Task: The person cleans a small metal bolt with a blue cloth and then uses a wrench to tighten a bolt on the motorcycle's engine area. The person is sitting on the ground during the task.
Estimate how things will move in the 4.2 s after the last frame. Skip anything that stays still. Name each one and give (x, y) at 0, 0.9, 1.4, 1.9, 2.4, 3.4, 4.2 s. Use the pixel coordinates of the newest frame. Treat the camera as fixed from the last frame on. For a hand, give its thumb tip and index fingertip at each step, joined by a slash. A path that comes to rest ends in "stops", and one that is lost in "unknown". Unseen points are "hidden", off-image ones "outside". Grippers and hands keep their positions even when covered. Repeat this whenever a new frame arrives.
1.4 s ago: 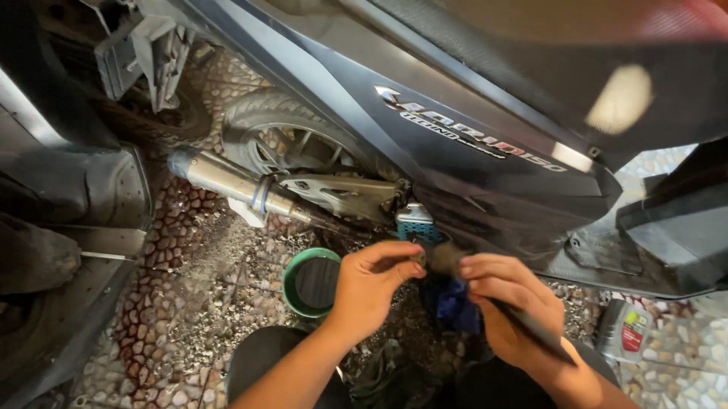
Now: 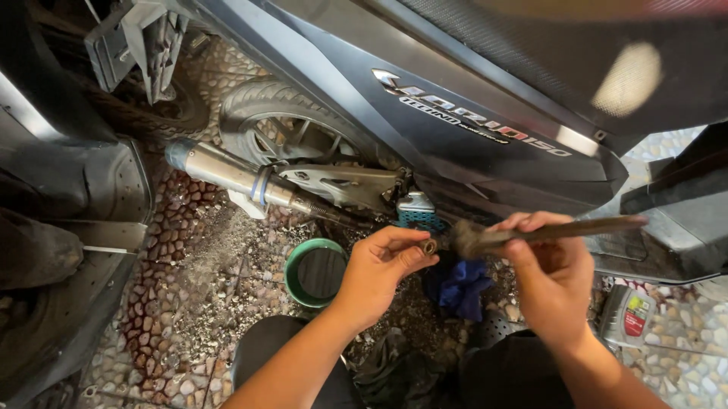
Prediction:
small metal bolt: (429, 247) (417, 234) (420, 254) (427, 254) (399, 242) (374, 249) (380, 251)
long-handled brush: (548, 232) (542, 232) (569, 274) (522, 302) (517, 226) hidden hidden
blue cloth: (463, 289) (463, 289) (463, 289) (463, 289) (463, 289) (463, 289) (463, 266)
left hand: (418, 250)/(425, 236) (409, 243)/(420, 221) (408, 254)/(420, 242) (421, 252)/(431, 243) (395, 245)/(405, 232) (371, 250)/(377, 241) (379, 253)/(385, 246)
right hand: (512, 245)/(523, 226) (505, 240)/(515, 223) (514, 268)/(534, 261) (480, 275)/(494, 275) (495, 242)/(495, 229) (429, 281)/(434, 275) (493, 273)/(500, 275)

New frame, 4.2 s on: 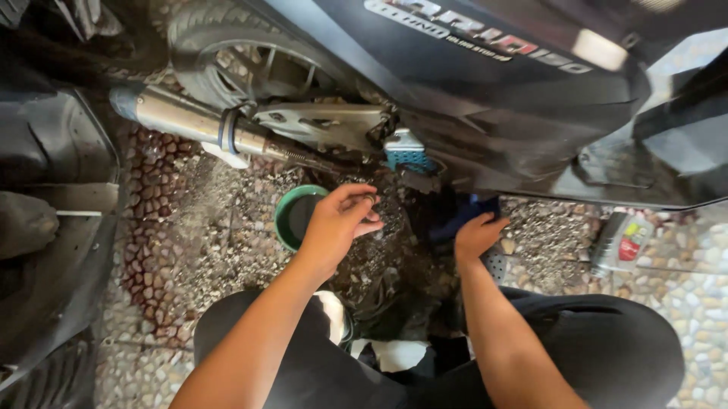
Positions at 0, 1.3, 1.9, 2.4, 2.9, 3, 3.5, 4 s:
small metal bolt: (370, 199) (429, 181) (466, 178) (517, 136) (483, 173) (480, 176) (476, 181) (472, 187)
blue cloth: (469, 216) (601, 358) (537, 283) (584, 212) (528, 227) (523, 225) (516, 252) (494, 243)
left hand: (369, 202)/(374, 193) (426, 187)/(438, 175) (452, 196)/(462, 166) (448, 219)/(459, 187) (447, 194)/(468, 166) (465, 207)/(476, 173) (459, 228)/(468, 205) (446, 188)/(452, 169)
right hand: (491, 211)/(498, 213) (495, 156)/(461, 168) (462, 199)/(460, 165) (545, 134)/(521, 133) (483, 191)/(479, 160) (486, 188)/(479, 168) (472, 206)/(452, 208) (479, 197)/(448, 185)

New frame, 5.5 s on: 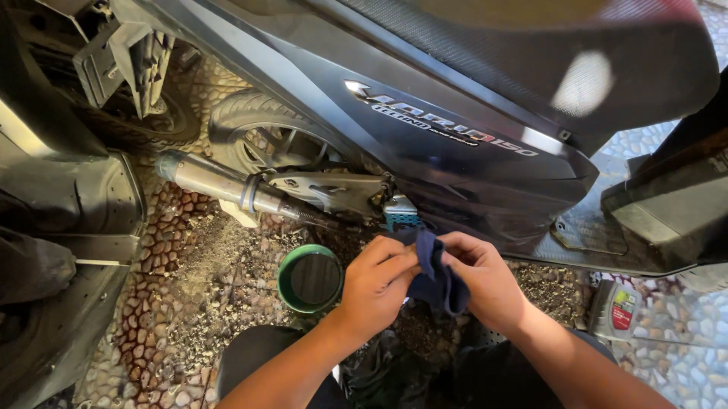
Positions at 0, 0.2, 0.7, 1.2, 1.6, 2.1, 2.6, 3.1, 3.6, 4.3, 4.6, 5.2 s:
left hand: (418, 268)/(425, 253) (417, 270)/(416, 256) (409, 268)/(408, 254) (420, 275)/(420, 248) (420, 270)/(422, 255) (411, 269)/(417, 252) (419, 264)/(417, 241) (423, 276)/(421, 245) (410, 265)/(412, 250) (420, 267)/(420, 239) (419, 265)/(422, 245) (404, 258)/(414, 247)
right hand: (440, 254)/(429, 250) (435, 261)/(427, 246) (435, 261)/(426, 247) (436, 264)/(434, 254) (434, 262)/(428, 245) (437, 254)/(426, 246) (446, 256)/(430, 241) (441, 264)/(430, 249) (436, 261)/(433, 245) (442, 260)/(443, 243) (438, 262)/(444, 253) (429, 265)/(422, 245)

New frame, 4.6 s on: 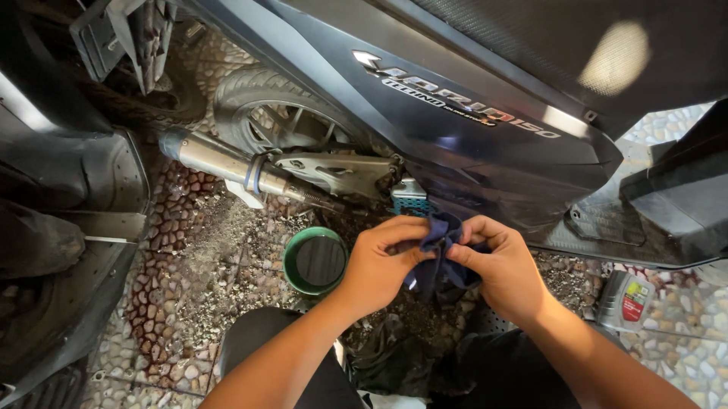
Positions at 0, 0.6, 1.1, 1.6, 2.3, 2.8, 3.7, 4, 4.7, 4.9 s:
blue cloth: (439, 257) (435, 259) (436, 264) (438, 271) (450, 256) (434, 278) (429, 260) (441, 273) (448, 281) (450, 271)
left hand: (433, 255)/(437, 234) (417, 247)/(429, 235) (408, 247)/(427, 222) (434, 249)/(435, 226) (429, 238)/(436, 223) (417, 239)/(431, 218) (426, 242)/(433, 223) (431, 239)/(443, 225) (440, 257)/(443, 234) (430, 247)/(432, 226)
right hand: (452, 251)/(459, 241) (443, 254)/(436, 232) (460, 239)/(452, 229) (455, 245)/(448, 235) (451, 248)/(451, 224) (448, 251)/(443, 242) (437, 265)/(435, 242) (479, 245)/(477, 230) (457, 256)/(465, 242) (445, 260)/(449, 239)

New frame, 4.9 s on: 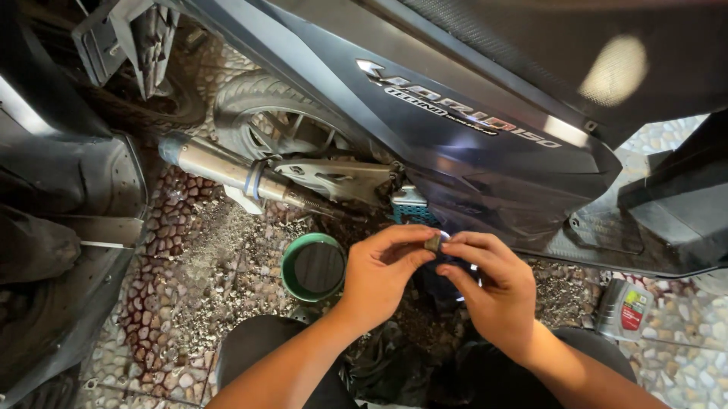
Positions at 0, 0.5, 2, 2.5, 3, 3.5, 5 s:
small metal bolt: (433, 243) (438, 252) (434, 249) (428, 244) (455, 275) (455, 241) hidden
blue cloth: (448, 279) (444, 281) (455, 262) (431, 265) (434, 287) (429, 261) (441, 281)
left hand: (428, 255)/(430, 234) (433, 264)/(433, 244) (427, 262)/(431, 235) (427, 257)/(428, 237) (424, 255)/(437, 214) (409, 244)/(425, 238) (429, 275)/(438, 255)
right hand: (443, 268)/(447, 247) (455, 259)/(454, 247) (479, 234)/(475, 233) (456, 257)/(448, 241) (468, 275)/(432, 260) (465, 249)/(456, 227) (452, 260)/(459, 254)

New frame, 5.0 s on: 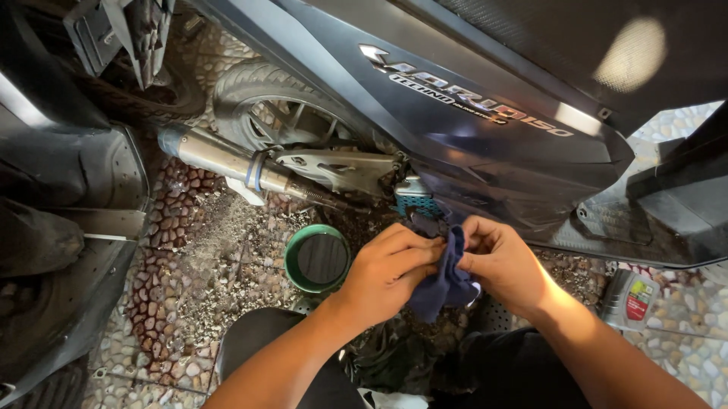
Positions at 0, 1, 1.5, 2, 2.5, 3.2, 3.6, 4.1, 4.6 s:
blue cloth: (444, 278) (434, 271) (434, 271) (428, 265) (435, 269) (429, 263) (428, 264) (439, 262) (426, 266)
left hand: (432, 273)/(441, 252) (419, 257)/(433, 238) (424, 257)/(433, 246) (427, 246)/(432, 234) (426, 272)/(429, 252) (419, 247)/(429, 234) (427, 247)/(434, 232) (433, 256)/(443, 231) (421, 235)/(424, 228)
right hand: (454, 257)/(462, 251) (453, 254)/(447, 243) (453, 254)/(441, 239) (452, 256)/(439, 232) (447, 261)/(440, 250) (444, 257)/(437, 241) (449, 251)/(441, 241) (461, 248)/(452, 238) (448, 251)/(441, 236)

